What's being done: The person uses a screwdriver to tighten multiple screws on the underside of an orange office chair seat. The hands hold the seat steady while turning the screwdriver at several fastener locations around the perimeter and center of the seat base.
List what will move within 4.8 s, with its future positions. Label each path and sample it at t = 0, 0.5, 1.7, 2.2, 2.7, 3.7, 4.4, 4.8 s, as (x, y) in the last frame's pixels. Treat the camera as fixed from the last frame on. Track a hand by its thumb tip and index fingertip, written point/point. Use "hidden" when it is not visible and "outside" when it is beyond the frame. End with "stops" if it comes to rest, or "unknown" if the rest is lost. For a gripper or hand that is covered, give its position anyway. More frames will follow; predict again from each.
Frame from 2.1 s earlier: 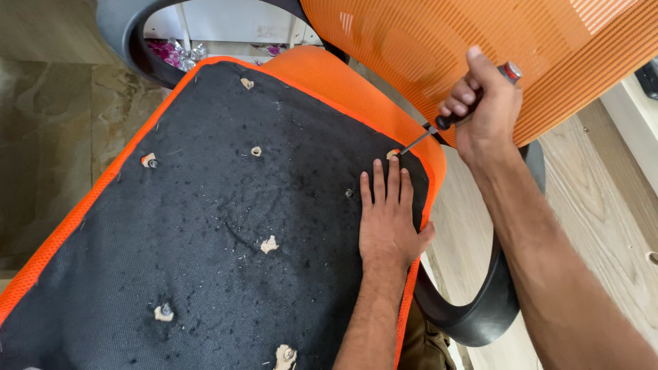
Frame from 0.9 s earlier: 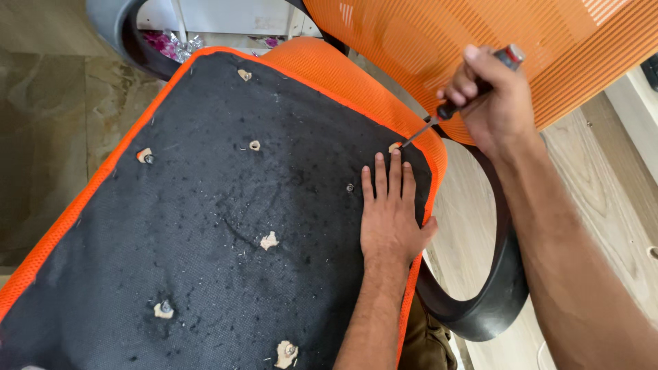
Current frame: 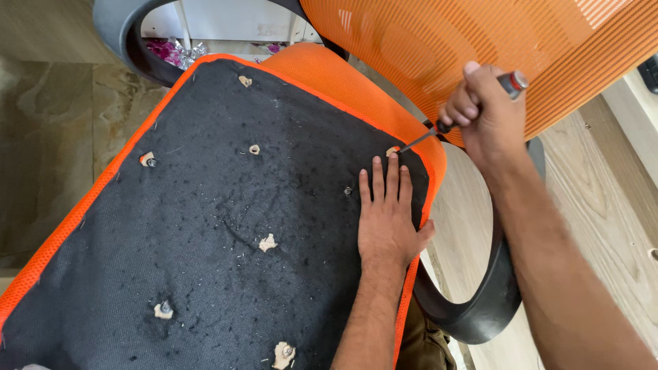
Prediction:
black and red screwdriver: (461, 115) (456, 116) (460, 148) (432, 144) (425, 147) (414, 143) (412, 134) (408, 134)
left hand: (430, 223)/(401, 165) (427, 268)/(406, 206) (393, 251)/(367, 201) (385, 224)/(358, 180) (387, 223)/(357, 179) (388, 224)/(362, 176) stops
right hand: (471, 67)/(482, 107) (444, 68)/(454, 89) (504, 90)/(485, 116) (454, 90)/(450, 116) (441, 95)/(437, 121) (422, 90)/(423, 112) (407, 83)/(414, 92) (426, 77)/(425, 94)

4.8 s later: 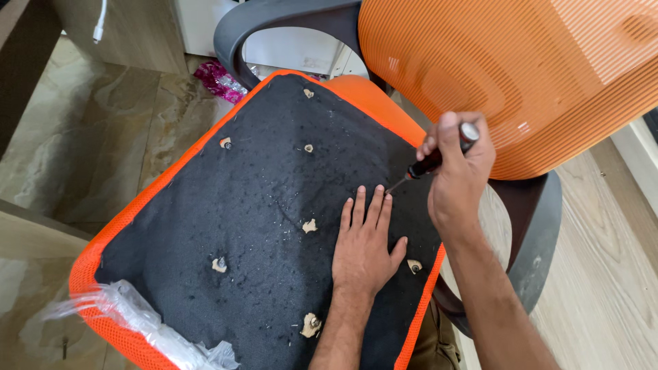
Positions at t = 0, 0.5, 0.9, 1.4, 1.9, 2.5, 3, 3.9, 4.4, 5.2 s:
black and red screwdriver: (432, 161) (439, 161) (427, 148) (433, 158) (431, 145) (438, 152) (436, 151) stops
right hand: (450, 117)/(448, 130) (457, 122)/(463, 134) (440, 109)/(443, 114) (430, 118)/(444, 144) (435, 149)/(434, 119) (431, 158)/(435, 132) (435, 155)/(434, 126) (435, 150)/(437, 130) (428, 154)/(430, 132) (435, 153)/(436, 125)

